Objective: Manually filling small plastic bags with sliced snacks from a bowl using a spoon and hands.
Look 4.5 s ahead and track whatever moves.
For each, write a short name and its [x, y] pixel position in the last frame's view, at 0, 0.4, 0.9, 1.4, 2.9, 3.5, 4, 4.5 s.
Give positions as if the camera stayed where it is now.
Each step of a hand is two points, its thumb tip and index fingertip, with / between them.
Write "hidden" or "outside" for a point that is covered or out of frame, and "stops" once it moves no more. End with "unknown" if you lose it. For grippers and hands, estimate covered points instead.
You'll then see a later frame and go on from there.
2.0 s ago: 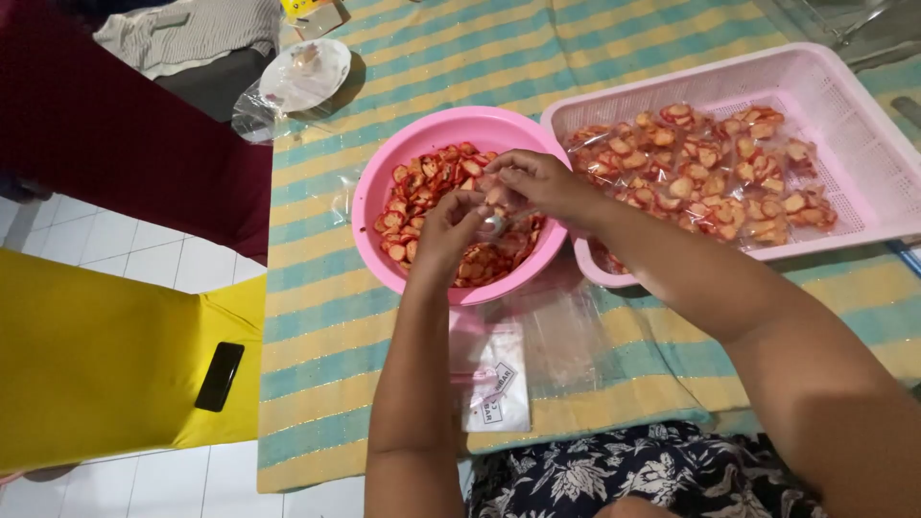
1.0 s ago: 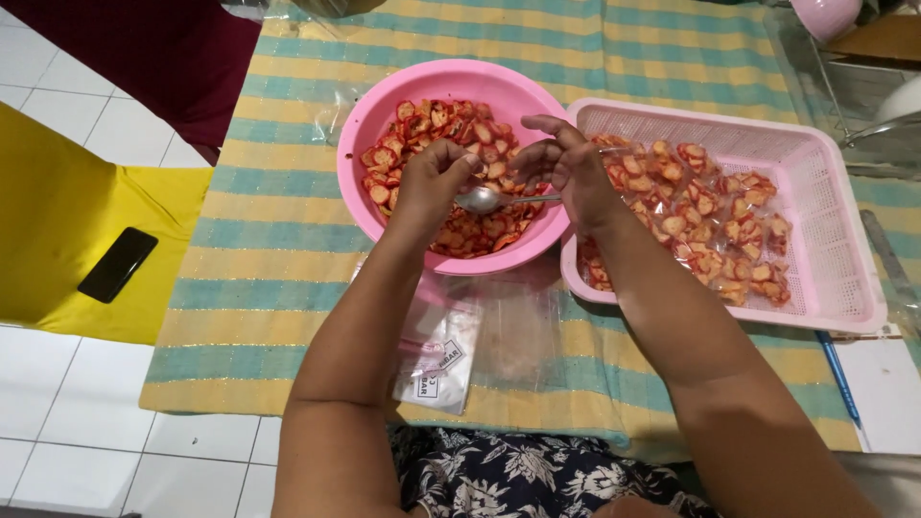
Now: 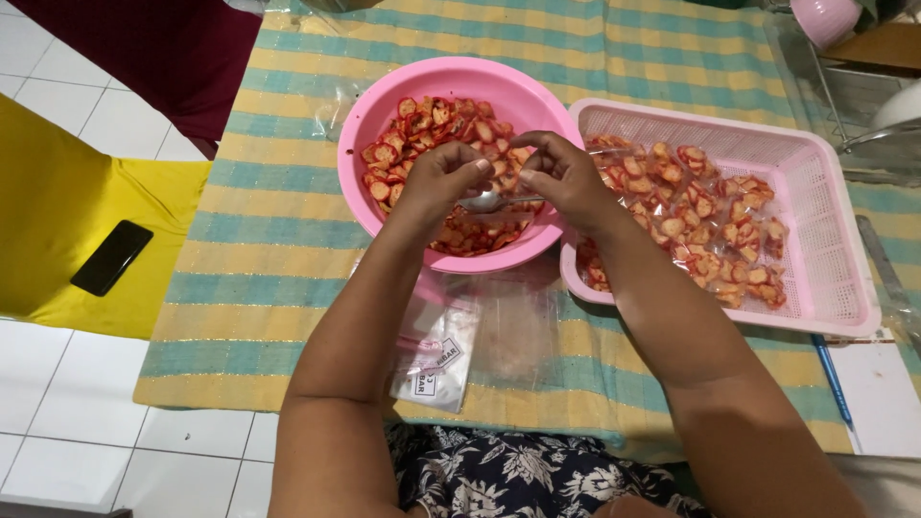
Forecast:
small clear plastic bag: [502, 163] [492, 159] [492, 157] [491, 154] [476, 153] [487, 159] [477, 157] [476, 164]
left hand: [487, 162]/[485, 161] [473, 150]/[473, 152] [469, 147]/[469, 155] [470, 144]/[469, 159] [462, 133]/[463, 140] [501, 169]/[504, 152] [468, 134]/[439, 94] [466, 140]/[447, 97]
right hand: [522, 176]/[514, 137] [511, 192]/[509, 133] [515, 184]/[514, 128] [515, 181]/[515, 127] [513, 200]/[496, 141] [514, 196]/[495, 138] [504, 182]/[488, 150] [483, 204]/[467, 169]

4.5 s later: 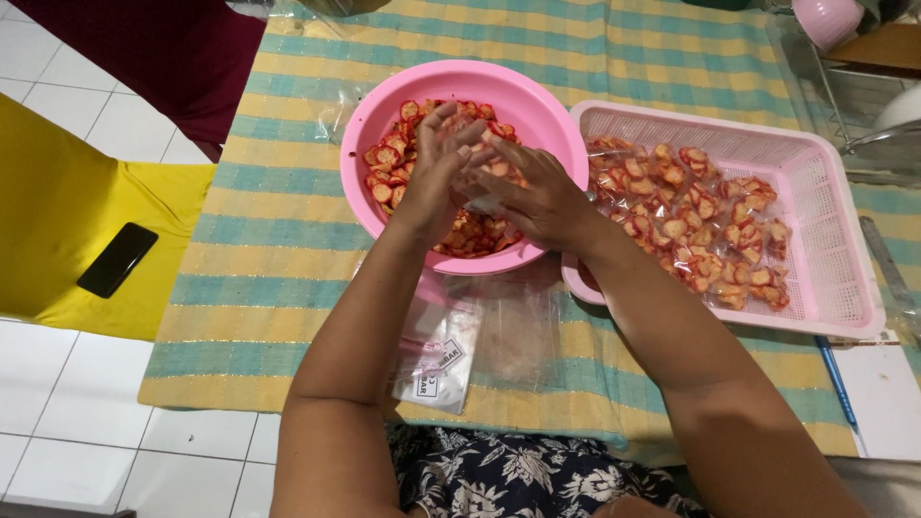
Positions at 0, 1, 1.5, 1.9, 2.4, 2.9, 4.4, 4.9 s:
left hand: [468, 146]/[449, 103] [457, 151]/[451, 108] [467, 159]/[450, 107] [462, 150]/[443, 100] [482, 167]/[456, 103] [486, 164]/[458, 124] [491, 168]/[465, 130] [490, 166]/[464, 131]
right hand: [485, 209]/[469, 175] [485, 220]/[474, 170] [488, 231]/[475, 172] [492, 238]/[475, 167] [511, 230]/[478, 171] [496, 238]/[477, 171] [490, 225]/[481, 160] [487, 227]/[477, 167]

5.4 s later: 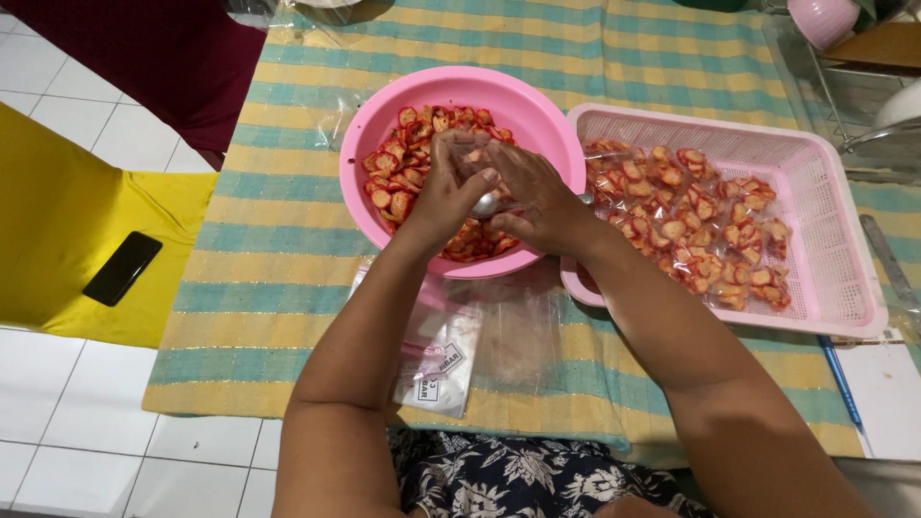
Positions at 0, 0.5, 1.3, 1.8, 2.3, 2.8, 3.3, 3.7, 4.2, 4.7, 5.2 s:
metal spoon: [488, 204] [488, 204] [488, 204] [488, 204] [488, 204] [505, 196] [521, 151] [538, 139] [540, 134] [514, 167] [498, 188]
small clear plastic bag: [478, 161] [477, 162] [476, 163] [475, 163] [476, 162] [440, 143] [411, 133] [420, 134] stops
left hand: [490, 168]/[468, 137] [490, 167]/[470, 140] [483, 169]/[468, 145] [485, 167]/[468, 143] [457, 144]/[441, 134] [424, 128]/[406, 129] [387, 133]/[368, 135] [392, 134]/[371, 133] stops
right hand: [489, 230]/[488, 152] [487, 229]/[476, 183] [487, 228]/[484, 158] [487, 227]/[484, 159] [529, 232]/[498, 171] [526, 200]/[537, 195] [547, 170]/[541, 164] [554, 157]/[550, 155] [561, 153]/[554, 152] [534, 172]/[526, 169] [528, 189]/[519, 185]

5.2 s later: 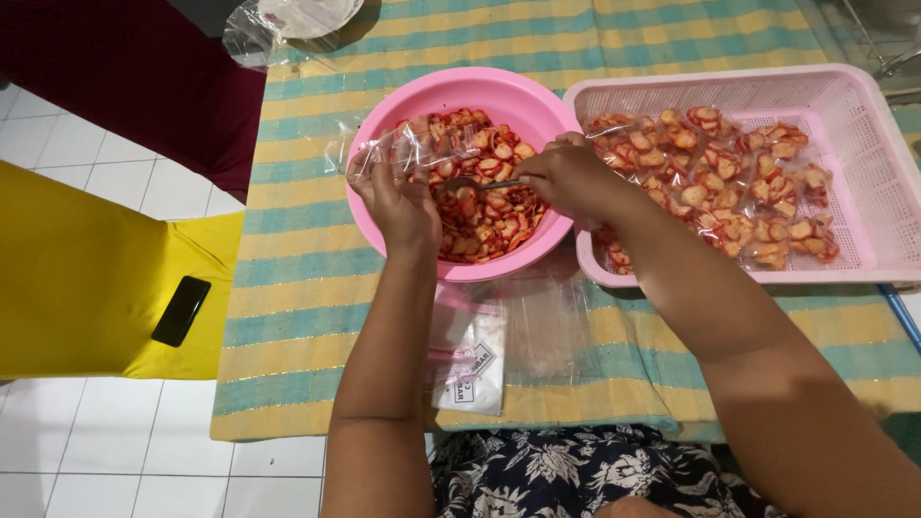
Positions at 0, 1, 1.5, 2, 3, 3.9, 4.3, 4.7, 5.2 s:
metal spoon: [498, 184] [512, 213] [518, 190] [532, 152] [533, 150] [489, 95] [544, 89] [491, 138] [497, 155]
small clear plastic bag: [412, 150] [413, 148] [417, 151] [421, 148] [435, 154] [439, 131] [401, 127] stops
left hand: [383, 158]/[363, 160] [382, 155]/[364, 158] [380, 153]/[371, 158] [377, 153]/[368, 160] [414, 143]/[387, 140] [418, 149]/[410, 128] [376, 157]/[365, 145] stops
right hand: [528, 181]/[519, 177] [534, 200]/[529, 197] [537, 196]/[528, 184] [558, 158]/[553, 149] [561, 156]/[554, 146] [518, 97]/[530, 94] [570, 101]/[565, 99] [505, 156]/[501, 143] [519, 167]/[512, 150]

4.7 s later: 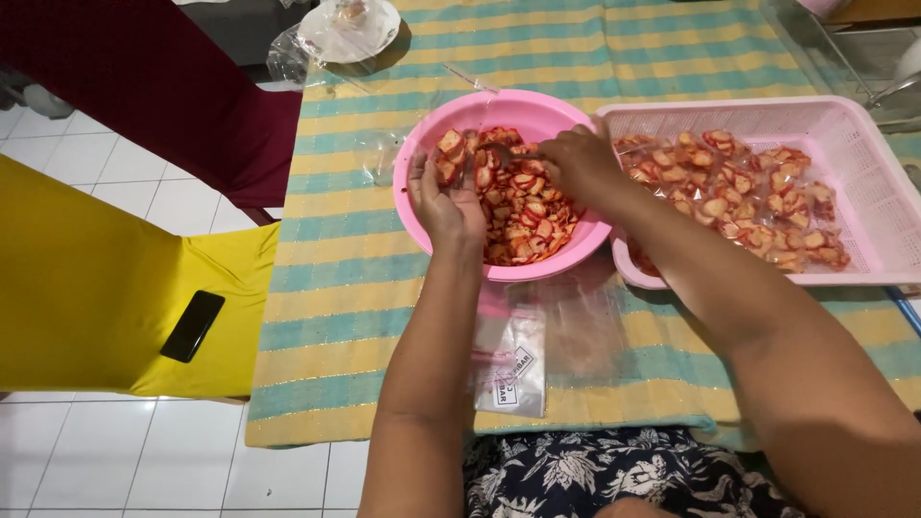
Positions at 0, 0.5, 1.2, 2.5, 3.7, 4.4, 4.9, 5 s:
metal spoon: [528, 155] [533, 171] [546, 208] [537, 106] [557, 85] [562, 229] stops
small clear plastic bag: [455, 137] [455, 139] [458, 139] [477, 143] [463, 142] stops
left hand: [424, 162]/[417, 157] [426, 165]/[419, 158] [425, 166]/[419, 161] [452, 160]/[447, 146] [464, 159]/[451, 148] [447, 157]/[444, 161] stops
right hand: [542, 172]/[538, 159] [555, 182]/[548, 167] [568, 213]/[562, 201] [569, 107]/[563, 98] [593, 90]/[590, 87] [589, 235]/[581, 224] [595, 228]/[586, 219] [597, 231]/[590, 220]

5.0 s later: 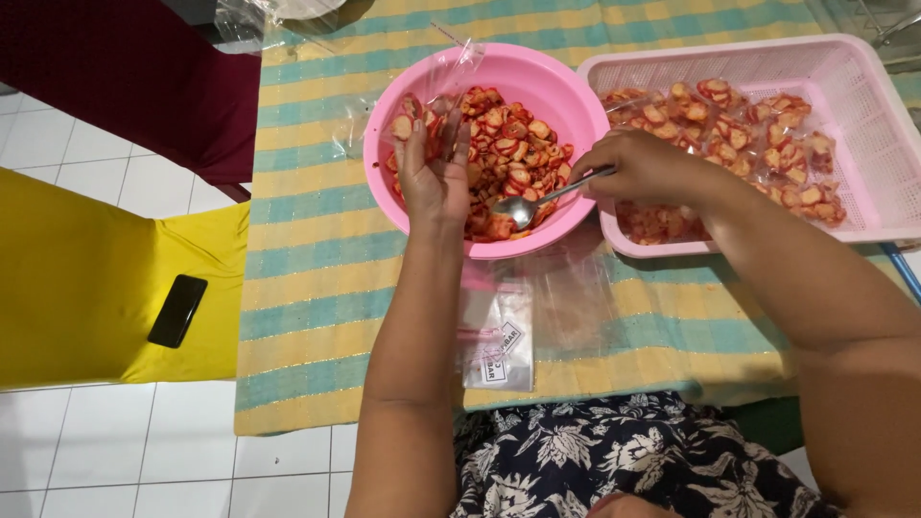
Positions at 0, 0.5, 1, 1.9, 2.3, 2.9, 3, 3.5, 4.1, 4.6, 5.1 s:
metal spoon: [551, 196] [552, 196] [544, 192] [577, 138] [565, 14] [548, 12] [593, 8] [546, 180] [528, 191] stops
small clear plastic bag: [429, 104] [429, 103] [430, 103] [432, 102] [442, 101] [440, 109] [442, 103] [447, 106] [475, 113] [485, 113] [519, 137]
left hand: [419, 123]/[417, 126] [420, 123]/[418, 126] [419, 123]/[416, 126] [425, 126]/[419, 117] [437, 123]/[419, 112] [439, 124]/[421, 108] [440, 123]/[421, 108] [446, 123]/[432, 105] [472, 127]/[461, 101] [477, 135]/[462, 107] [486, 132]/[485, 113]
right hand: [586, 198]/[578, 186] [583, 200]/[577, 188] [578, 193]/[569, 180] [616, 129]/[603, 126] [620, 13]/[609, 7] [599, 6]/[588, 17] [642, 17]/[637, 7] [581, 178]/[571, 180] [524, 124]/[520, 109] [521, 124]/[524, 101] [560, 99]/[565, 100]

